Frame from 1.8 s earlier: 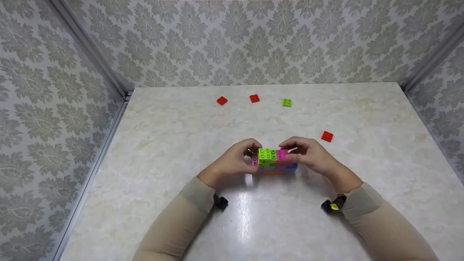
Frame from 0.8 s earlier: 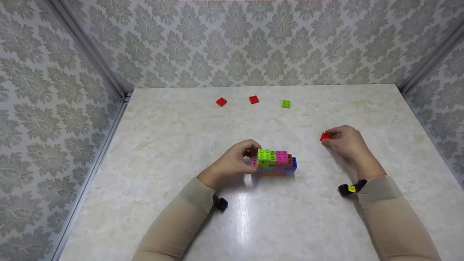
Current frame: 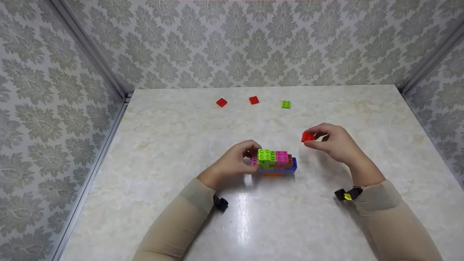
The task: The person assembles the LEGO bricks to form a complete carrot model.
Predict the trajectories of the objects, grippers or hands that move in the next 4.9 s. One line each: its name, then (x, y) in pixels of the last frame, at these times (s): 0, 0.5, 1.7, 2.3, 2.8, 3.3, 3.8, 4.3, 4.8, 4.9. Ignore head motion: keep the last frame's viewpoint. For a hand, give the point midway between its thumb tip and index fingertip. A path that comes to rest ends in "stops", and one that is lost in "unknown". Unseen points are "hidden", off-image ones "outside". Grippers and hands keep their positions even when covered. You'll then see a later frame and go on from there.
red square LEGO plate: (307, 137) (294, 150) (288, 155) stops
red square LEGO plate: (221, 102) (221, 102) (221, 102) (221, 102) (221, 102) (222, 101) (224, 101) (240, 105) (253, 118) (258, 122)
left hand: (256, 160) (256, 160) (257, 159) (236, 119) (216, 101) (217, 102) (219, 104) (235, 107) (250, 119) (254, 123)
right hand: (299, 138) (286, 150) (278, 158) (280, 164) stops

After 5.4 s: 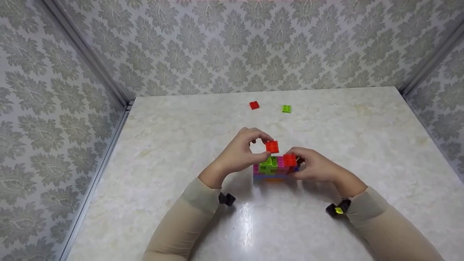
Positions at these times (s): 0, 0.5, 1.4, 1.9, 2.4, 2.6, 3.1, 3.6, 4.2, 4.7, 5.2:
red square LEGO plate: (272, 147) (277, 156) (278, 160) stops
red square LEGO plate: (254, 105) (254, 105) (254, 105) (254, 105) (254, 105) (254, 105) (254, 105) (255, 105) (249, 107) (236, 112) (239, 124)
left hand: (268, 147) (272, 157) (275, 160) (275, 161) (266, 135) (256, 117) (250, 102) (250, 105) (244, 109) (233, 113) (235, 125)

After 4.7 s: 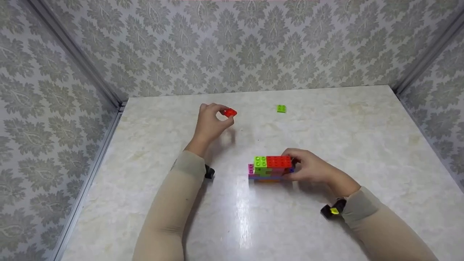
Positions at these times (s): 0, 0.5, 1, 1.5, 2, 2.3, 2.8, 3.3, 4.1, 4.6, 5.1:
red square LEGO plate: (230, 113) (232, 126) (248, 152) (253, 161) stops
left hand: (227, 114) (229, 127) (245, 152) (250, 162) (251, 163) (255, 163) (255, 164) (250, 169) stops
right hand: (277, 170) (277, 170) (276, 170) (276, 169) (277, 170) (277, 169) (278, 169) (277, 170) (295, 120) (281, 107) (277, 111)

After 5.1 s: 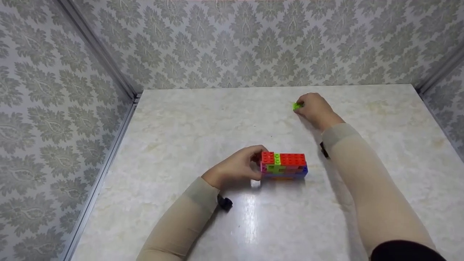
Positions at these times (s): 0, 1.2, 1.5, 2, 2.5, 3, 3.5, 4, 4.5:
multicolored LEGO model: (283, 167) (283, 166) (283, 166) (283, 166) (284, 167) (284, 167) (285, 167) (286, 165) (283, 152)
red square LEGO plate: (299, 159) (299, 159) (298, 159) (298, 159) (296, 159) (296, 159) (296, 159) (298, 157) (295, 142)
red square LEGO plate: (286, 159) (286, 159) (287, 159) (286, 159) (286, 159) (287, 159) (286, 159) (288, 157) (285, 142)
red square LEGO plate: (268, 157) (268, 157) (267, 157) (268, 157) (267, 157) (268, 157) (268, 157) (270, 155) (267, 140)
lime green square LEGO plate: (297, 107) (312, 137) (313, 144) (310, 154) (306, 157) (306, 158) (307, 159) (308, 156) (306, 142)
left hand: (262, 167) (261, 166) (261, 166) (262, 167) (262, 166) (262, 167) (262, 166) (262, 165) (260, 152)
right hand: (291, 108) (303, 136) (306, 143) (301, 154) (298, 157) (297, 158) (295, 165) (294, 166) (294, 153)

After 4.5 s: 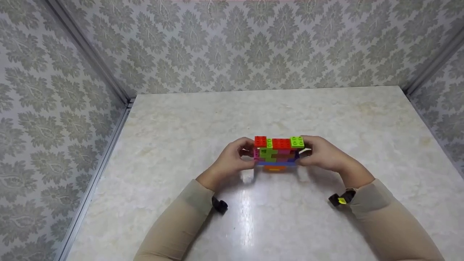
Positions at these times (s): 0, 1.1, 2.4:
multicolored LEGO model: (277, 154) (269, 126) (266, 130)
red square LEGO plate: (288, 144) (280, 112) (275, 116)
red square LEGO plate: (278, 144) (269, 111) (266, 116)
red square LEGO plate: (260, 141) (253, 109) (250, 115)
lime green square LEGO plate: (297, 142) (285, 107) (279, 114)
left hand: (254, 154) (247, 126) (246, 132)
right hand: (287, 154) (284, 127) (279, 130)

